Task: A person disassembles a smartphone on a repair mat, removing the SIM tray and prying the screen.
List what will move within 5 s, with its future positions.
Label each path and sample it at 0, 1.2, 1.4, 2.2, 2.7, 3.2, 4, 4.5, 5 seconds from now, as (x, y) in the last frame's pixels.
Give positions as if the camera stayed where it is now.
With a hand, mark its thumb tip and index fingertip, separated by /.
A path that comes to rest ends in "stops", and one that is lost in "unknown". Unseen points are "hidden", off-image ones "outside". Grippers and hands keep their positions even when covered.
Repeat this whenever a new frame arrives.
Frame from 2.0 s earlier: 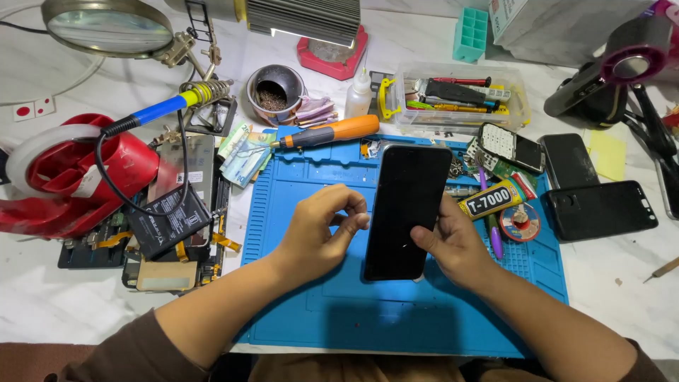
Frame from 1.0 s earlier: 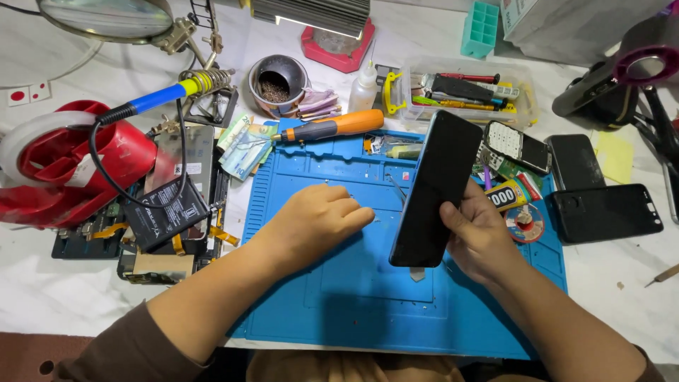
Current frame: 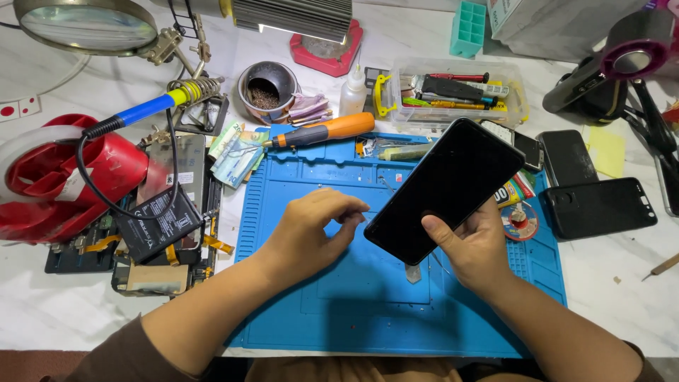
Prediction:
black-screened smartphone with blue frame: (445, 191) (458, 183) (458, 183) (466, 181) (467, 180) (437, 201) (427, 208) (447, 196) (438, 223)
left hand: (356, 216)/(367, 213) (359, 229)/(358, 224) (361, 231)/(351, 227) (361, 217)/(360, 227) (359, 218)/(362, 220) (369, 234)/(368, 234) (357, 243)/(357, 245) (356, 221)/(365, 221) (364, 224)/(358, 227)
right hand: (430, 219)/(447, 189) (440, 209)/(461, 177) (440, 209)/(461, 178) (446, 207)/(468, 177) (448, 208)/(468, 180) (415, 229)/(431, 205) (410, 237)/(425, 214) (426, 224)/(442, 199) (401, 254)/(410, 247)

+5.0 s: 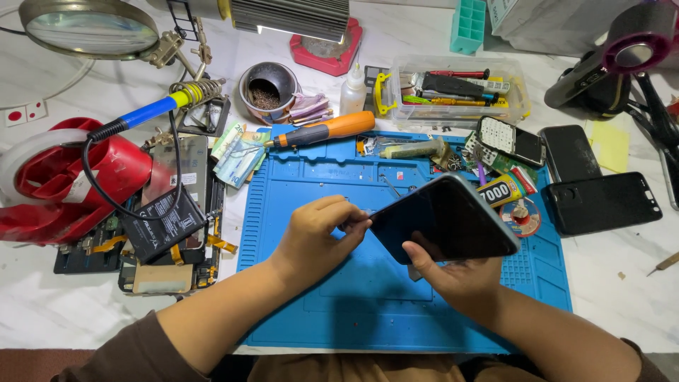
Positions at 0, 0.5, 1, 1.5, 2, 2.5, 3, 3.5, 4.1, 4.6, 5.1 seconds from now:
black-screened smartphone with blue frame: (441, 220) (452, 202) (433, 233) (455, 192) (456, 195) (458, 195) (460, 183) (458, 217) stops
left hand: (367, 222)/(361, 225) (360, 221)/(357, 230) (349, 202)/(343, 212) (362, 197)/(388, 190) (364, 204)/(395, 195) (369, 217)/(386, 215) (371, 221)/(380, 217) (374, 217)/(379, 223) (368, 223)/(377, 234) (364, 224)/(369, 232) (362, 225)/(373, 234)
right hand: (404, 252)/(413, 244) (431, 231)/(449, 197) (441, 247)/(424, 215) (466, 200)/(457, 168) (465, 201)/(461, 165) (468, 199)/(465, 165) (459, 200)/(475, 162) (422, 231)/(429, 207) (418, 243)/(423, 223) (416, 242)/(426, 223) (421, 239)/(424, 219)

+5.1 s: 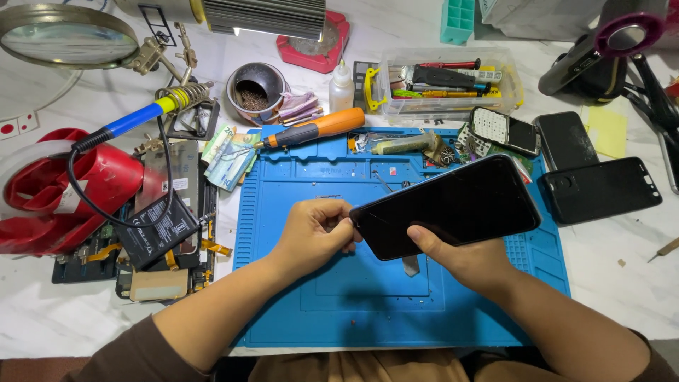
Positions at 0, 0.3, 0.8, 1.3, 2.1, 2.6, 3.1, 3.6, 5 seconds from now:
right hand: (410, 235)/(414, 214) (411, 228)/(415, 209) (409, 239)/(414, 221) (407, 241)/(408, 222) (403, 238)/(408, 224) (408, 242)/(417, 224) (421, 214)/(419, 190) (419, 214)/(417, 191) (424, 235)/(418, 215)

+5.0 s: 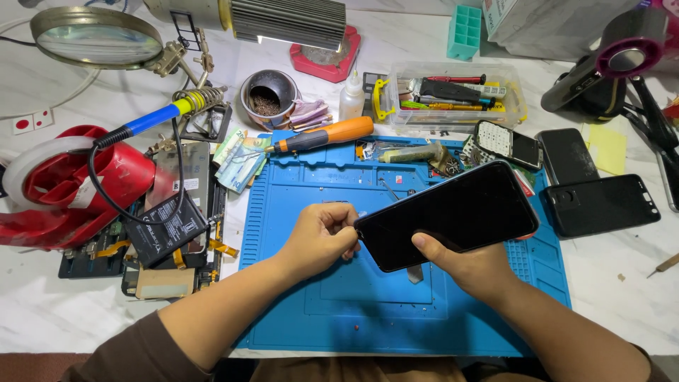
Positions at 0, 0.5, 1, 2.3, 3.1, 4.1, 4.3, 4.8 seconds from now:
black-screened smartphone with blue frame: (447, 216) (449, 218) (451, 217) (451, 219) (451, 217) (452, 231) (448, 239) (446, 257)
left hand: (349, 234)/(360, 241) (363, 231)/(363, 240) (357, 232)/(365, 237) (363, 232)/(362, 239) (360, 230)/(365, 238) (356, 221)/(368, 224) (369, 221)/(361, 224) (364, 220)/(356, 231)
right hand: (429, 241)/(423, 221) (421, 242)/(422, 223) (419, 240)/(422, 222) (421, 243)/(422, 226) (420, 241)/(423, 223) (427, 257)/(433, 245) (410, 246)/(409, 248) (412, 258)/(414, 279)

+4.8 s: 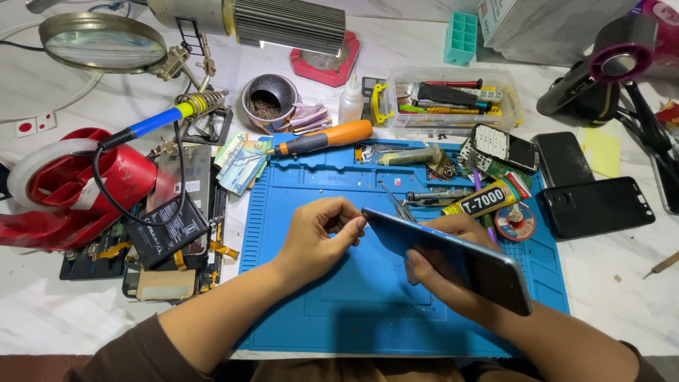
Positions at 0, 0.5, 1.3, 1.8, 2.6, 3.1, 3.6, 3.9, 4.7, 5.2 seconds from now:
black-screened smartphone with blue frame: (446, 256) (460, 218) (497, 204) (497, 206) (482, 193) (476, 202) (460, 238) (463, 240) (461, 248) (451, 268)
left hand: (365, 220)/(357, 231) (363, 221)/(358, 230) (349, 206)/(370, 197) (371, 221)/(378, 224) (369, 232)/(372, 231) (386, 247)/(393, 230) (380, 242)/(379, 245) (378, 243)/(374, 246) (381, 236)/(377, 239) (376, 235)/(370, 241)
right hand: (412, 257)/(414, 278) (433, 233)/(432, 218) (481, 224)/(498, 184) (475, 228)/(507, 175) (463, 209)/(462, 183) (456, 226)/(457, 203) (428, 236)/(423, 222) (426, 241)/(432, 245) (424, 249)/(438, 227) (416, 261)/(422, 272)

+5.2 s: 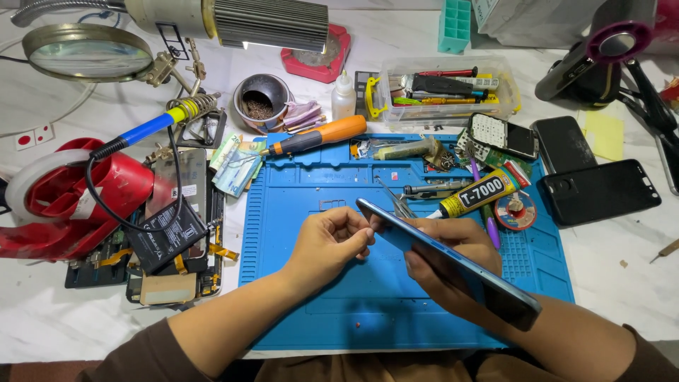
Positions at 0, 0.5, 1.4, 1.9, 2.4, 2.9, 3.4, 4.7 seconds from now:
black-screened smartphone with blue frame: (446, 261) (455, 260) (446, 266) (472, 249) (466, 252) (457, 263) (466, 253) (465, 229)
left hand: (372, 231)/(367, 237) (376, 235)/(374, 234) (370, 235)/(364, 239) (374, 238)/(373, 240) (380, 239)/(372, 241) (374, 239)/(369, 245) (375, 237)/(367, 244) (382, 261)/(376, 267)
right hand: (411, 256)/(417, 267) (412, 252)/(414, 259) (412, 262)/(432, 264) (429, 249)/(446, 219) (423, 252)/(440, 219) (408, 256)/(400, 257) (423, 256)/(428, 225) (427, 241)/(437, 249)

